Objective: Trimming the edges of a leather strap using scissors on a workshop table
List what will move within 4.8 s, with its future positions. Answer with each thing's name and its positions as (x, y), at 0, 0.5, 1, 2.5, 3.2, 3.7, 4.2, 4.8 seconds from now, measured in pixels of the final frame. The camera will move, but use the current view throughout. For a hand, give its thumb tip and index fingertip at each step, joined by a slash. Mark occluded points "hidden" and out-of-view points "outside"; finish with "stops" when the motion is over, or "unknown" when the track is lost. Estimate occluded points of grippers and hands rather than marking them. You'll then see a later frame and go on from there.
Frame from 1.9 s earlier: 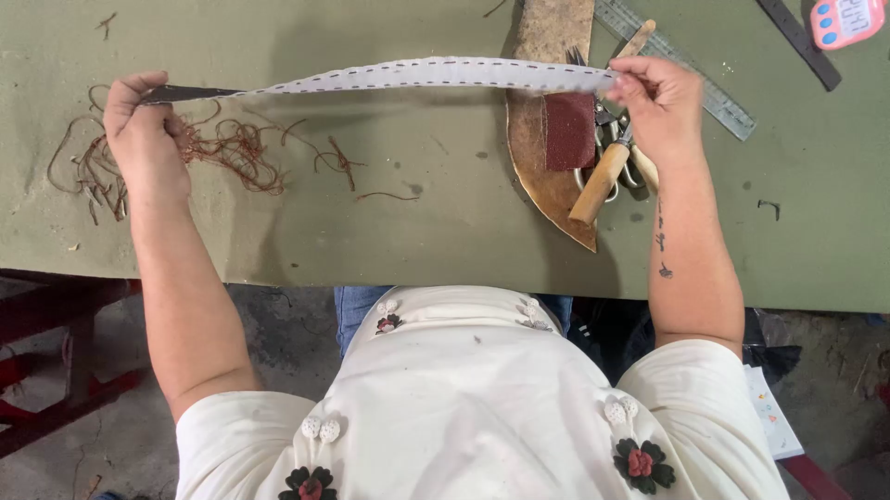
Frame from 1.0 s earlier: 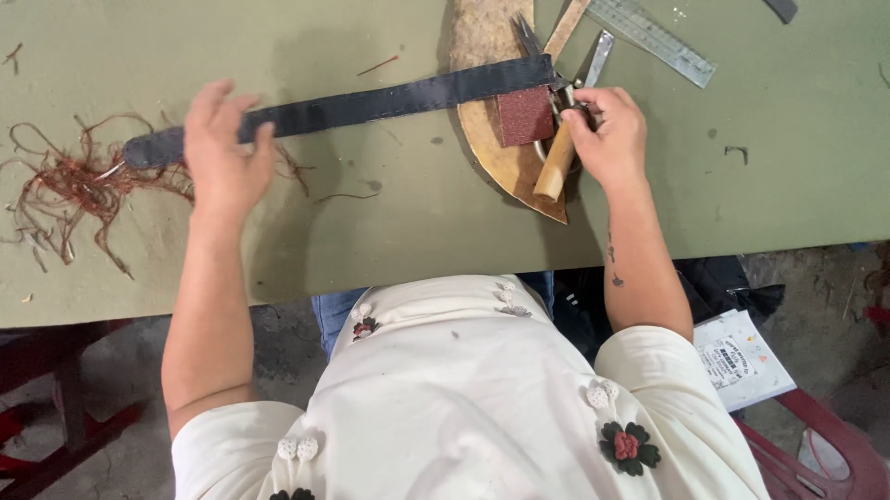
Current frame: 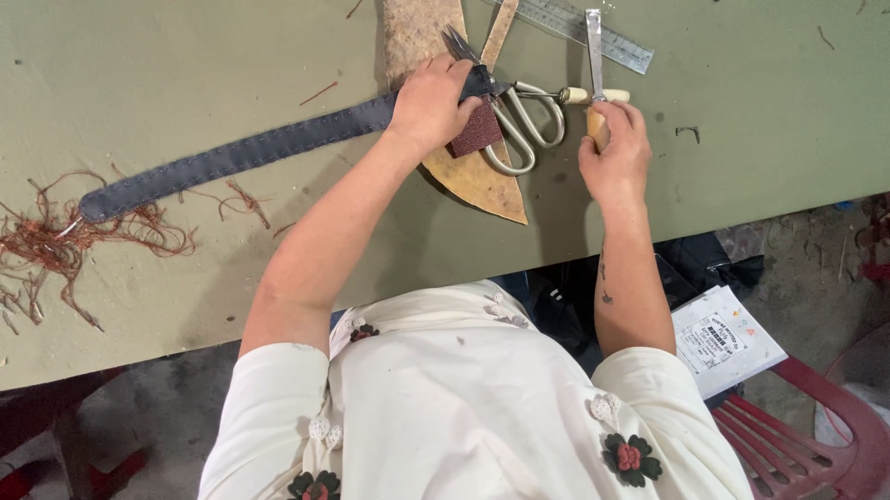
black leather strap: (285, 142) (273, 144) (259, 149) (242, 153) (215, 162) (209, 167) (219, 161) (225, 156)
large metal scissors: (498, 90) (498, 90) (498, 90) (515, 106) (332, 170) (336, 177) (340, 174) (360, 157)
wooden-handled chisel: (599, 100) (609, 93) (618, 55) (618, 43) stops
left hand: (479, 100)/(467, 65) (438, 76)/(445, 63) (388, 130)/(372, 134) (344, 116)/(344, 113) (254, 97)/(249, 87) (231, 104)/(257, 54) (243, 99)/(272, 59) (295, 103)/(322, 73)
right hand: (590, 138)/(596, 107) (587, 136)/(600, 96) (620, 71)/(608, 35) (527, 144)/(538, 131) (376, 205)/(331, 197) (364, 203)/(344, 202) (376, 202)/(351, 207) (406, 184)/(360, 190)

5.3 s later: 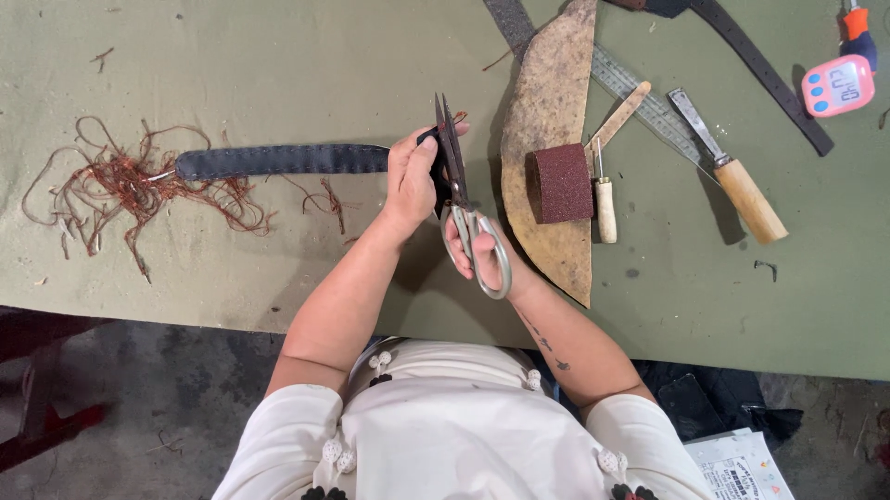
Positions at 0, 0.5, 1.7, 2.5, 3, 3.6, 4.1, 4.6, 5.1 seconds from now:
black leather strap: (348, 158) (348, 158) (356, 157) (365, 159) (365, 157) (379, 159) (399, 190) (360, 134) (350, 143)
large metal scissors: (459, 203) (471, 195) (541, 177) (567, 176) (568, 171) (573, 175) (635, 160) (582, 159) (550, 173)
left hand: (432, 139)/(462, 125) (450, 147)/(472, 155) (476, 153)/(482, 176) (486, 160)/(492, 167) (493, 165)/(492, 178) (504, 208)/(503, 211) (353, 214)/(362, 197) (164, 82)/(136, 53) (517, 188)/(528, 150)
right hand: (489, 243)/(447, 239) (514, 241)/(445, 215) (502, 190)/(506, 188) (523, 174)/(539, 166) (526, 169)/(539, 161) (535, 169)/(552, 161) (586, 152)/(609, 151) (543, 160)/(559, 152) (512, 180)/(525, 164)

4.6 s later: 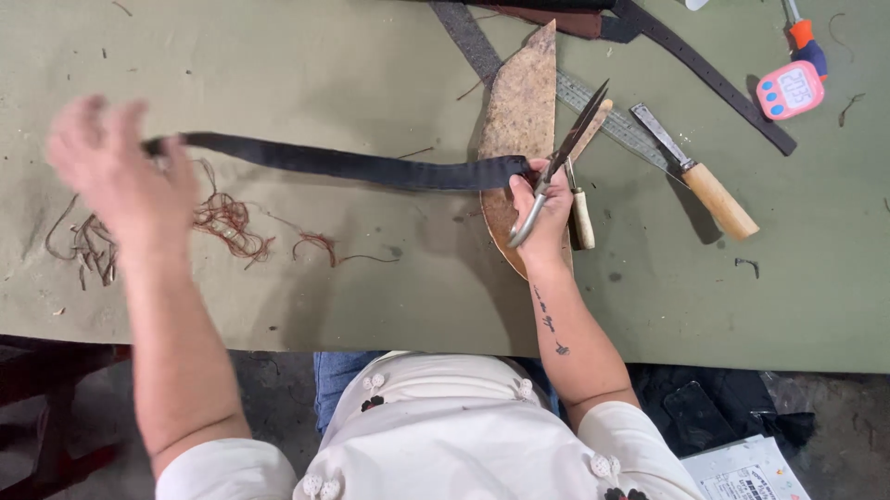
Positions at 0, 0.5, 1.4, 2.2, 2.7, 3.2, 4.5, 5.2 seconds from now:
black leather strap: (341, 164) (333, 173) (331, 170) (342, 177) (376, 164) (351, 162) (334, 150) (340, 152)
large metal scissors: (549, 174) (521, 188) (523, 184) (559, 172) (557, 170) (533, 177) (447, 223) (451, 226)
left hand: (167, 129)/(143, 106) (490, 203)/(495, 168) (477, 202)/(480, 199) (392, 189)/(412, 156) (228, 150)/(233, 109) (491, 195)/(490, 155) (404, 143)/(413, 141) (395, 150)/(400, 173)
right hand: (514, 177)/(528, 169) (487, 197)/(497, 182) (490, 194)/(502, 179) (520, 180)/(534, 167) (516, 180)/(533, 168) (496, 193)/(507, 179) (466, 253)/(433, 246) (470, 249)/(439, 252)

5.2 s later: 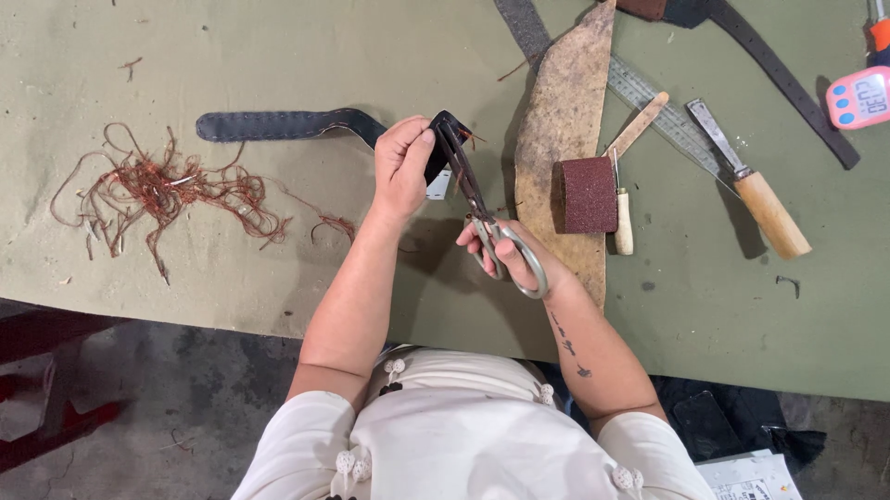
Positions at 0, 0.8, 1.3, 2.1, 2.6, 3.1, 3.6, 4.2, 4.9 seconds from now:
black leather strap: (370, 129) (381, 139) (386, 149) (377, 141) (384, 145) (396, 148) (394, 147) (395, 150) (388, 152)
large metal scissors: (483, 218) (475, 226) (548, 186) (477, 215) (533, 183) (584, 198) (603, 193) (561, 194) (608, 184)
left hand: (430, 131)/(432, 156) (446, 146)/(436, 179) (464, 159)/(460, 184) (434, 134)/(449, 132) (449, 137)/(462, 142) (513, 185)/(518, 186) (500, 171)/(506, 175) (504, 172)/(503, 185) (465, 140)/(466, 147)
right hand: (505, 247)/(466, 244) (495, 260)/(461, 260) (570, 234)/(509, 219) (506, 260)/(458, 243) (553, 222)/(492, 211) (539, 181)/(560, 173) (554, 182)/(574, 179) (511, 196)/(541, 179) (565, 175)/(583, 167)

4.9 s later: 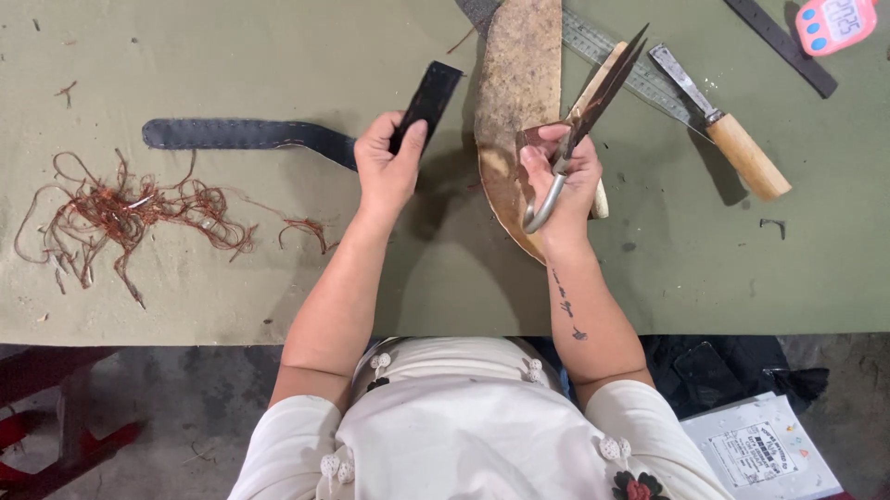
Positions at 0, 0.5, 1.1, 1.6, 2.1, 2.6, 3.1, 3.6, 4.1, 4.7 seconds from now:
black leather strap: (338, 147) (300, 139) (304, 142) (312, 143) (319, 144) (320, 144) (343, 191) (362, 188) (343, 189) (343, 192)
large metal scissors: (567, 150) (439, 196) (444, 202) (440, 198) (461, 186) (501, 165) (597, 135) (456, 192) (433, 204) (436, 207)
left hand: (416, 123)/(418, 131) (345, 116)/(361, 108) (361, 124)/(380, 134) (382, 134)/(390, 155) (403, 140)/(407, 163) (396, 130)/(404, 143) (450, 185)/(449, 190) (374, 112)/(389, 104) (368, 141)/(389, 114) (396, 153)/(407, 138)
right hand: (522, 146)/(540, 136) (480, 241)/(425, 229) (481, 248)/(436, 226) (509, 232)/(426, 233) (500, 218)/(446, 231) (468, 216)/(457, 182) (533, 143)/(556, 131) (449, 235)/(437, 205) (473, 244)/(421, 235) (484, 237)/(429, 239)

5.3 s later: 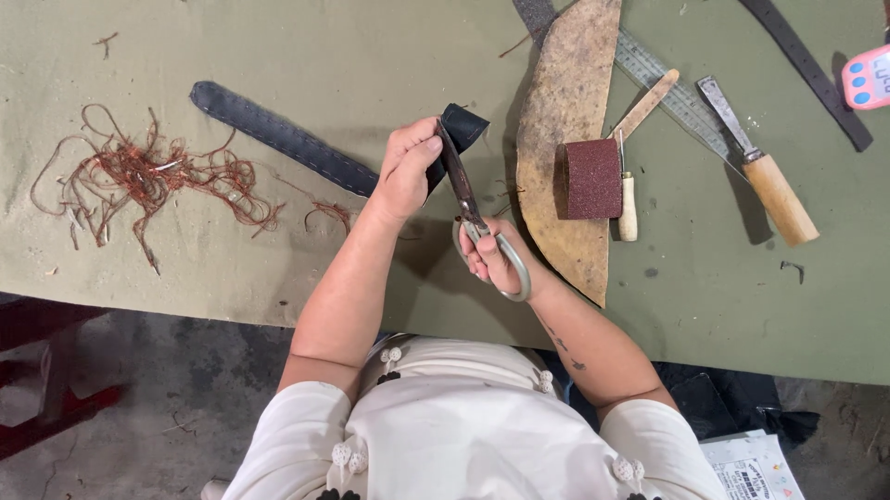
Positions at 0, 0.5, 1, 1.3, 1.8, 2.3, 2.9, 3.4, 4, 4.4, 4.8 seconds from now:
black leather strap: (373, 183) (377, 185) (387, 185) (389, 184) (413, 193) (413, 194) (394, 180) (413, 187) (394, 179) (412, 186) (450, 185)
large metal scissors: (471, 218) (472, 214) (487, 202) (510, 185) (483, 200) (477, 205) (619, 154) (600, 160) (656, 165) (570, 163) (678, 157)
left hand: (440, 142)/(454, 149) (443, 140)/(454, 157) (480, 158)/(469, 178) (455, 121)/(460, 126) (426, 123)/(445, 112) (429, 131)/(448, 116) (475, 152)/(486, 138) (505, 186)/(514, 175) (482, 157)/(491, 146) (511, 189)/(524, 181) (491, 204)/(500, 197)
right hand: (485, 238)/(467, 254) (498, 253)/(461, 254) (506, 222)/(472, 249) (542, 214)/(489, 226) (514, 238)/(472, 239) (513, 242)/(470, 242) (567, 175)/(563, 169) (535, 174)/(551, 170) (585, 159)/(601, 161) (514, 181)/(537, 157) (606, 154)/(625, 155)

